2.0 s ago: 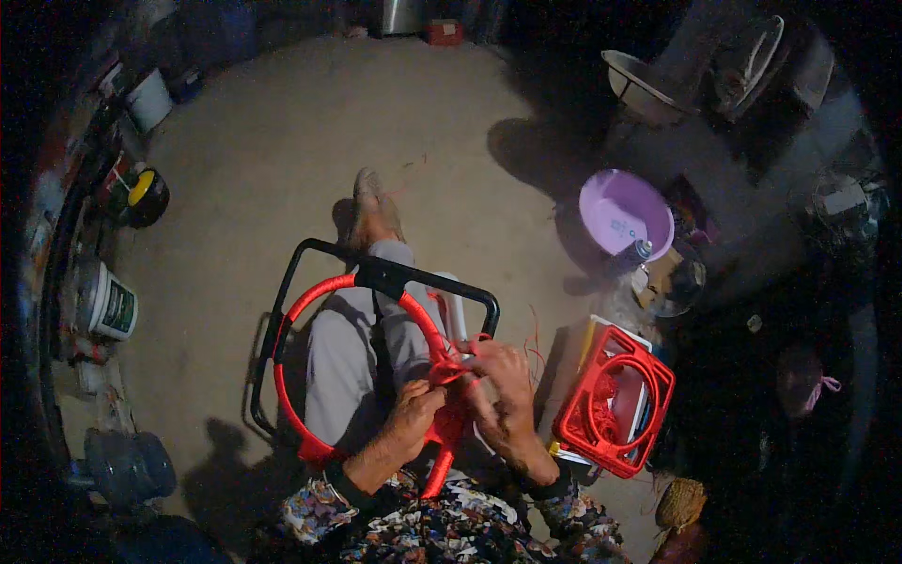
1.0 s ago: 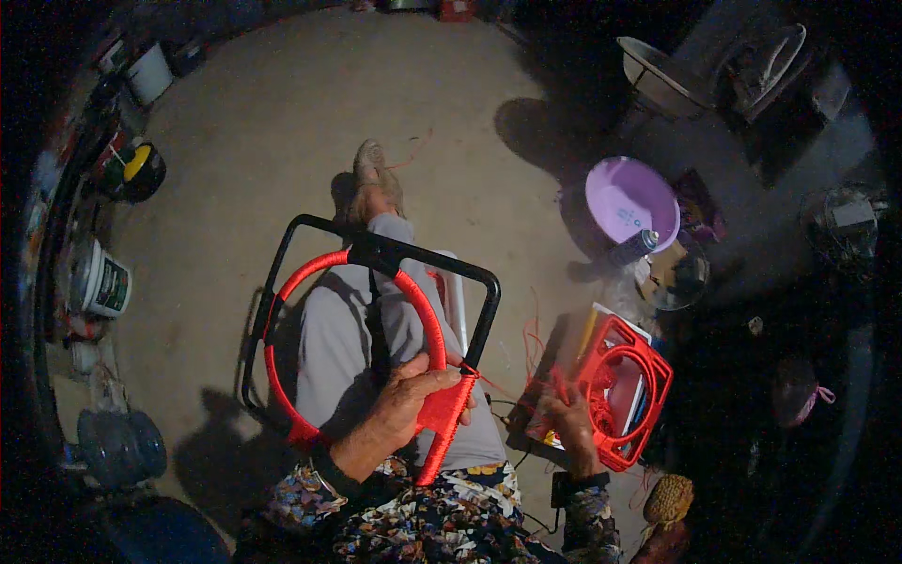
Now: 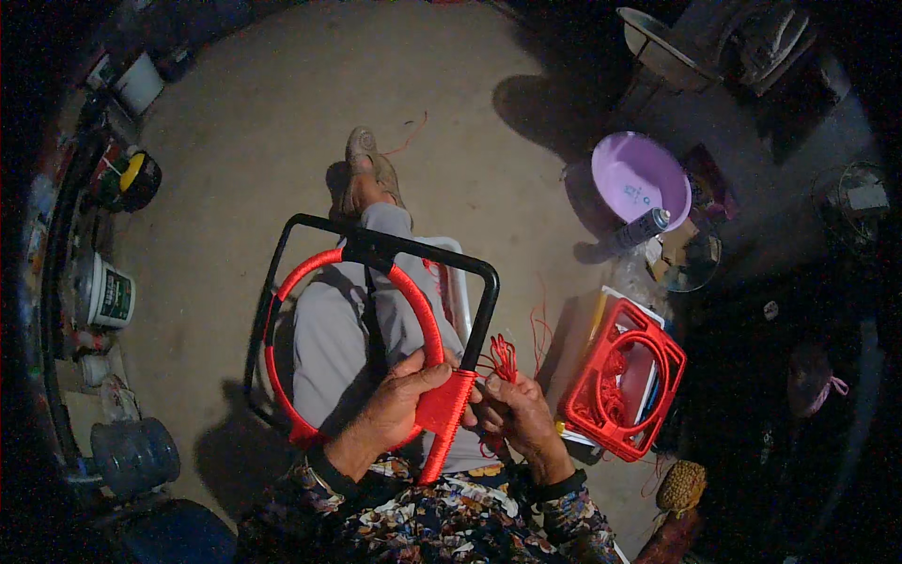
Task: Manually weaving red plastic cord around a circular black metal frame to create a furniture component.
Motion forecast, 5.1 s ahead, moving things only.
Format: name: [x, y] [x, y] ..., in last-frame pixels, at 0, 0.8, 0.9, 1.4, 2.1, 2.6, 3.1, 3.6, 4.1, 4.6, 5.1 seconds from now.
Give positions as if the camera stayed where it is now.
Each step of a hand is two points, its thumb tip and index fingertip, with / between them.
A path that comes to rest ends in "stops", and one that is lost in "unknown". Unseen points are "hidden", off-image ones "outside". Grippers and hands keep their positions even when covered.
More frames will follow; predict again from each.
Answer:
bundle of red plastic cord: [503, 375] [514, 369] [514, 370] [514, 371] [510, 373] [512, 370] [556, 336] [438, 290] [506, 316] [464, 292] [481, 320]
left hand: [446, 362]/[459, 366] [462, 370]/[457, 376] [464, 372]/[458, 378] [459, 376]/[458, 378] [457, 382]/[455, 380] [458, 383]/[457, 375] [463, 381]/[463, 377] [455, 374]/[463, 362] [438, 363]/[455, 347] [454, 375]/[462, 350] [449, 373]/[452, 368]
right hand: [493, 382]/[485, 390] [507, 377]/[509, 389] [505, 381]/[517, 402] [505, 383]/[508, 402] [501, 389]/[501, 408] [509, 377]/[506, 393] [558, 364]/[562, 346] [484, 338]/[475, 317] [448, 349]/[454, 337] [464, 337]/[458, 320] [502, 369]/[509, 353]

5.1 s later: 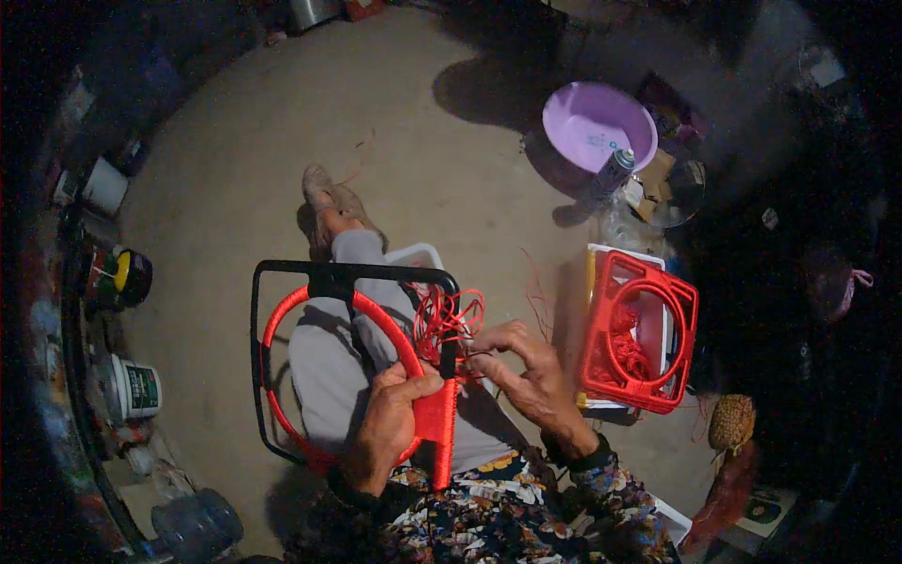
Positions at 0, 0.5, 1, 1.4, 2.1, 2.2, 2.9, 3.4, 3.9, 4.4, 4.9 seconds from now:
bundle of red plastic cord: [447, 320] [465, 323] [576, 435] [577, 382] [498, 378] [488, 381] [507, 389] [508, 408] [516, 400] [554, 404] [631, 338]
left hand: [436, 377]/[438, 372] [444, 379]/[444, 373] [432, 375]/[434, 371] [429, 371]/[432, 365] [433, 374]/[431, 368] [434, 374]/[434, 369] [443, 381]/[441, 377] [437, 392]/[444, 385] [437, 387]/[453, 388] [433, 376]/[443, 380] [434, 372]/[444, 374]
right hand: [480, 362]/[483, 345] [471, 371]/[480, 370] [576, 401]/[573, 409] [573, 385]/[569, 369] [468, 386]/[465, 368] [464, 383]/[459, 372] [489, 390]/[484, 398] [484, 411]/[487, 411] [492, 395]/[489, 398] [563, 368]/[547, 363] [633, 328]/[628, 321]

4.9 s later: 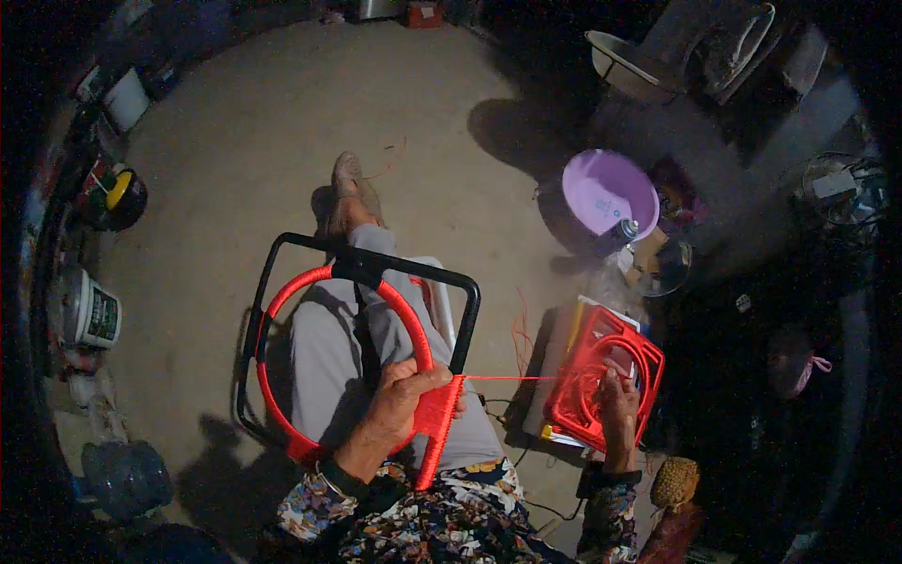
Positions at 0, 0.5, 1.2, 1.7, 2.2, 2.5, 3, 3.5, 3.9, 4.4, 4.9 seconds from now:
bundle of red plastic cord: [606, 381] [618, 374] [600, 368] [587, 358] [529, 315] [447, 343] [432, 351] [429, 349] [434, 348] [443, 361] [495, 348]
left hand: [445, 371]/[449, 375] [440, 373]/[444, 377] [452, 372]/[457, 375] [444, 371]/[449, 374] [449, 376]/[452, 376] [449, 377]/[454, 368] [450, 372]/[454, 368] [448, 375]/[450, 372] [453, 376]/[456, 369] [446, 381]/[455, 362] [448, 371]/[446, 352]
right hand: [610, 371]/[605, 366] [628, 372]/[630, 361] [593, 370]/[616, 351] [582, 368]/[595, 342] [535, 312]/[526, 306] [462, 355]/[453, 348] [477, 381]/[470, 347] [475, 394]/[475, 379] [540, 365]/[538, 355] [451, 370]/[452, 352] [526, 344]/[529, 335]

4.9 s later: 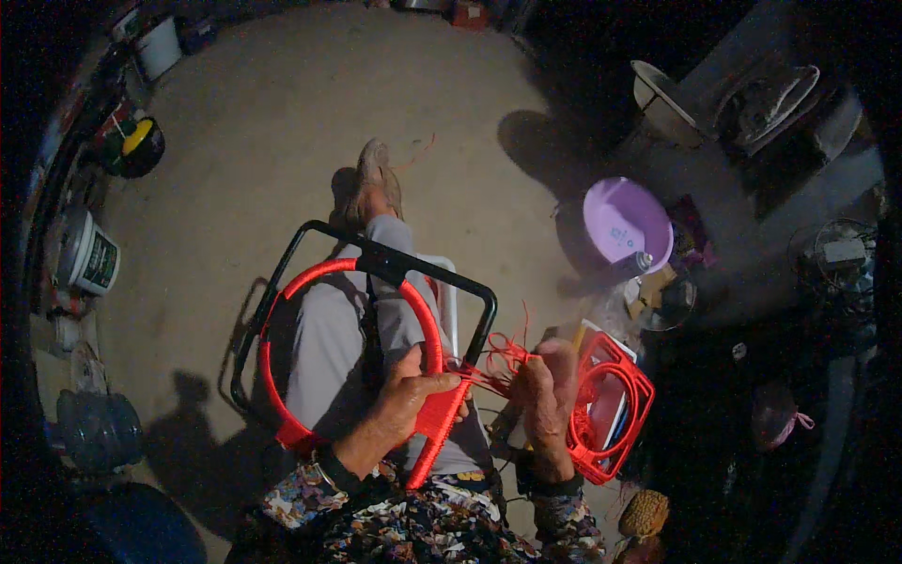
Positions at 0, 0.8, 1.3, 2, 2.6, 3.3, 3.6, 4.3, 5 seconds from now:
black metal frame with red-wrapped ring: [357, 350] [365, 347] [362, 349] [359, 352] [361, 350] [358, 350] [356, 346] [366, 353] [376, 350]
bundle of red plastic cord: [505, 361] [484, 403] [509, 405] [489, 400] [524, 409] [548, 318] [443, 342] [490, 311] [478, 338]
left hand: [456, 378]/[454, 358] [459, 381]/[458, 372] [453, 379]/[453, 374] [455, 380]/[455, 382] [459, 382]/[459, 384] [455, 382]/[457, 381] [443, 383]/[456, 365] [435, 385]/[446, 350] [450, 380]/[448, 362]
right hand: [536, 361]/[539, 353] [481, 392]/[473, 394] [493, 401]/[488, 391] [508, 378]/[492, 391] [535, 401]/[526, 395] [554, 348]/[552, 336] [468, 351]/[460, 328] [452, 353]/[452, 338] [506, 383]/[497, 380]

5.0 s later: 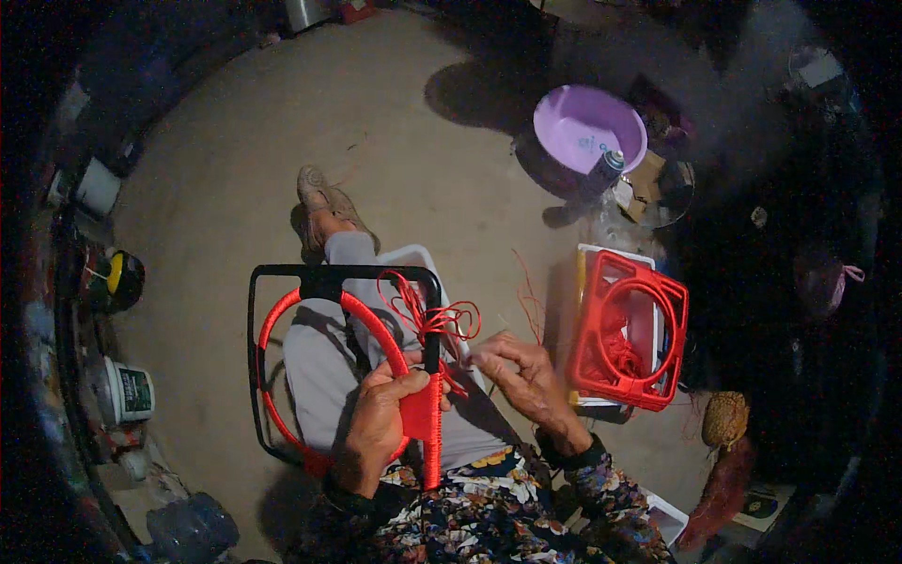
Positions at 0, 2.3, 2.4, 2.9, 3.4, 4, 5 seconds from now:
black metal frame with red-wrapped ring: [344, 371] [337, 375] [333, 376] [328, 375] [323, 369] [329, 372] [334, 378]
bundle of red plastic cord: [435, 321] [422, 282] [416, 284] [413, 305] [406, 326] [409, 327] [425, 336]
left hand: [423, 374]/[423, 355] [405, 389]/[410, 383] [401, 389]/[404, 383] [397, 388]/[397, 382] [376, 368]/[382, 364] [391, 378]/[399, 366] [403, 367]/[418, 366]
right hand: [481, 357]/[475, 355] [451, 282]/[438, 285] [451, 286]/[434, 291] [445, 348]/[453, 344] [416, 382]/[417, 384] [425, 376]/[433, 382] [443, 369]/[457, 360]

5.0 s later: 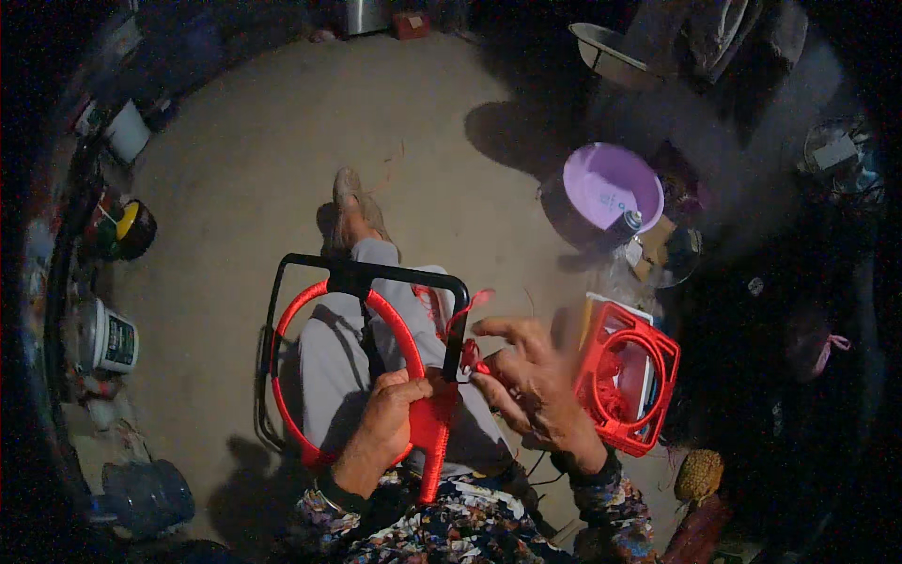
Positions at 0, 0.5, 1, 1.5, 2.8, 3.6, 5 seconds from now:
bundle of red plastic cord: [469, 343] [492, 335] [497, 297] [537, 305] [522, 449] [563, 413] [454, 348]
left hand: [429, 371]/[443, 373] [432, 376]/[441, 381] [429, 377]/[436, 379] [431, 375]/[436, 377] [423, 369]/[436, 371] [437, 381]/[433, 386] [423, 388]/[424, 381]
right hand: [481, 374]/[494, 368] [510, 352]/[514, 337] [524, 321]/[510, 306] [568, 290]/[558, 292] [512, 460]/[507, 460] [551, 414]/[565, 423] [467, 341]/[453, 332]

